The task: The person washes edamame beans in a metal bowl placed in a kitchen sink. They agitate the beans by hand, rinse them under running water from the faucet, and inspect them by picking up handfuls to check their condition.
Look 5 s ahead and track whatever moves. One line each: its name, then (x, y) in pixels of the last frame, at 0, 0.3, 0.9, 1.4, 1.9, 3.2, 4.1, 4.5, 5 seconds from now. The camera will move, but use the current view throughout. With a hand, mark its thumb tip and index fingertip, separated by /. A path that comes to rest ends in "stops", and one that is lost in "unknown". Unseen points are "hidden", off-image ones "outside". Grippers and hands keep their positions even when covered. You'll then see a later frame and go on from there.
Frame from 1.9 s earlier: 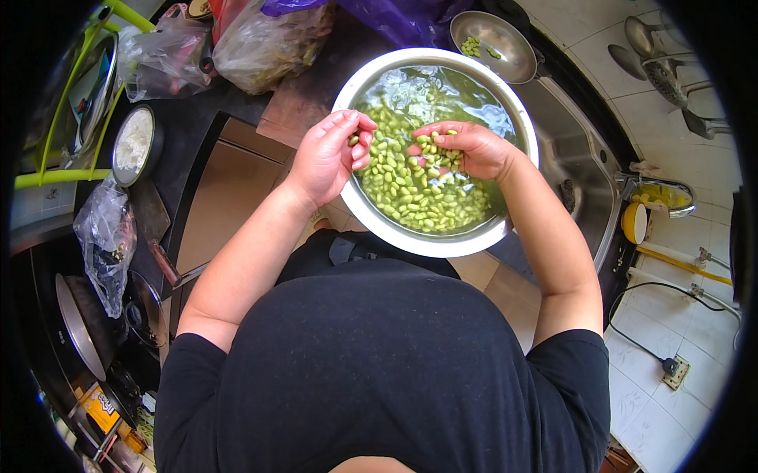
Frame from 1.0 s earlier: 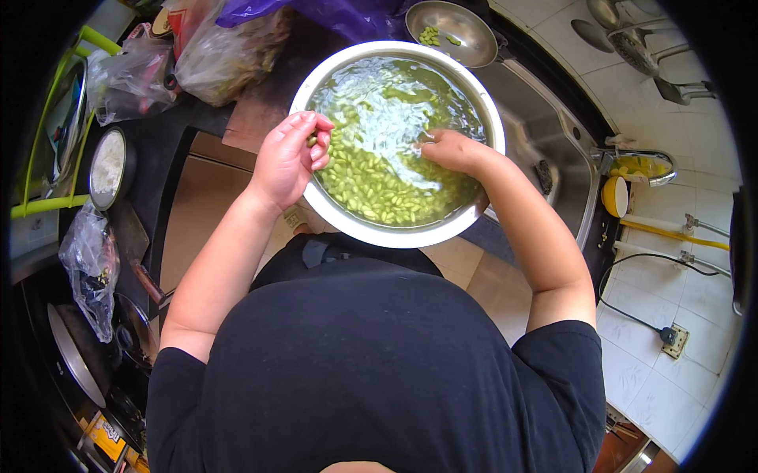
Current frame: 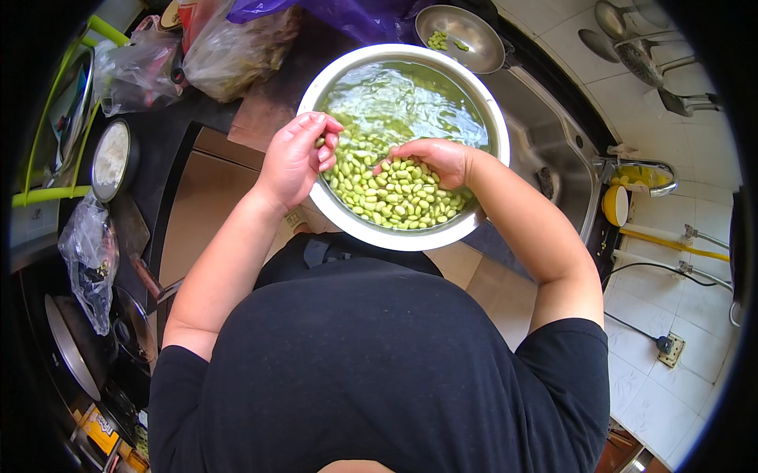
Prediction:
batch of green shelled edamame beans: (398, 186) (398, 181) (384, 170) (388, 178) (388, 173) (393, 168) (391, 176) (390, 185) (388, 189)
right hand: (392, 153)/(375, 170) (402, 155)/(380, 163) (396, 114)/(399, 104) (358, 129)/(365, 115) (372, 155)/(377, 149) (412, 109)/(416, 90) (345, 152)/(358, 149) (355, 165)/(363, 180) (358, 164)/(356, 178)

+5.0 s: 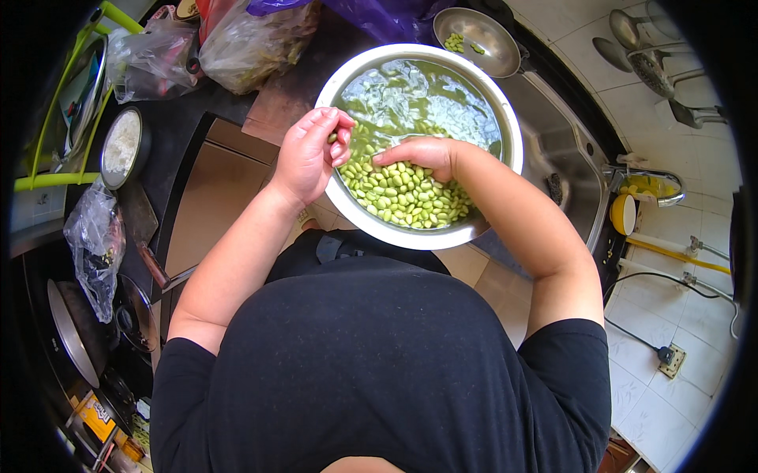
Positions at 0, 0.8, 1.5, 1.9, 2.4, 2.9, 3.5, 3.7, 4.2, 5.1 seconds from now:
small bunch of picked edamame beans: (333, 137) hidden hidden (333, 137) (326, 129) (278, 165) (274, 247) (257, 269) (273, 269) (388, 315)
batch of green shelled edamame beans: (403, 188) (417, 181) (419, 176) (415, 178) (422, 172) (411, 177) (417, 206) stops
right hand: (374, 161)/(370, 176) (440, 145)/(431, 135) (426, 170)/(434, 160) (412, 157)/(417, 158) (444, 128)/(438, 119) (430, 149)/(430, 108) (485, 175)/(501, 158) (523, 238)/(548, 222) (501, 348)/(507, 341) (472, 383)/(471, 377)

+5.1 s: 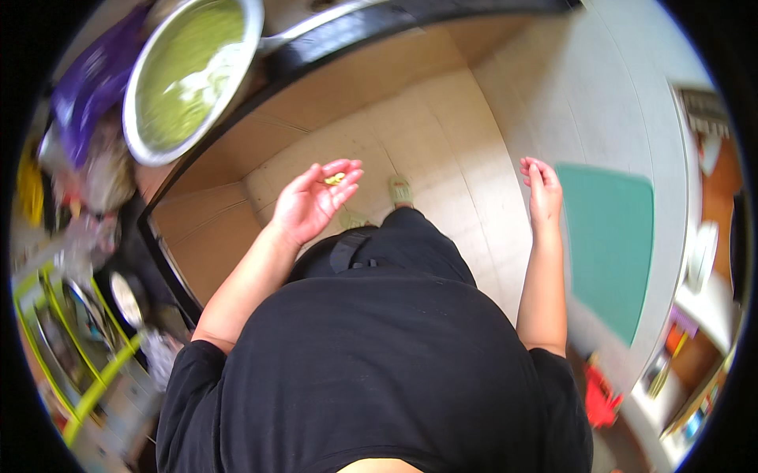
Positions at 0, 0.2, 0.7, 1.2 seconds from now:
small bunch of picked edamame beans: (335, 179) (300, 192) (224, 345) hidden
left hand: (318, 162)/(348, 161) (281, 183)/(303, 170) (218, 355)/(214, 346) (164, 381)/(162, 369)
right hand: (532, 165)/(527, 161) (490, 92)/(481, 87) (201, 147)/(194, 153) (159, 174)/(158, 171)

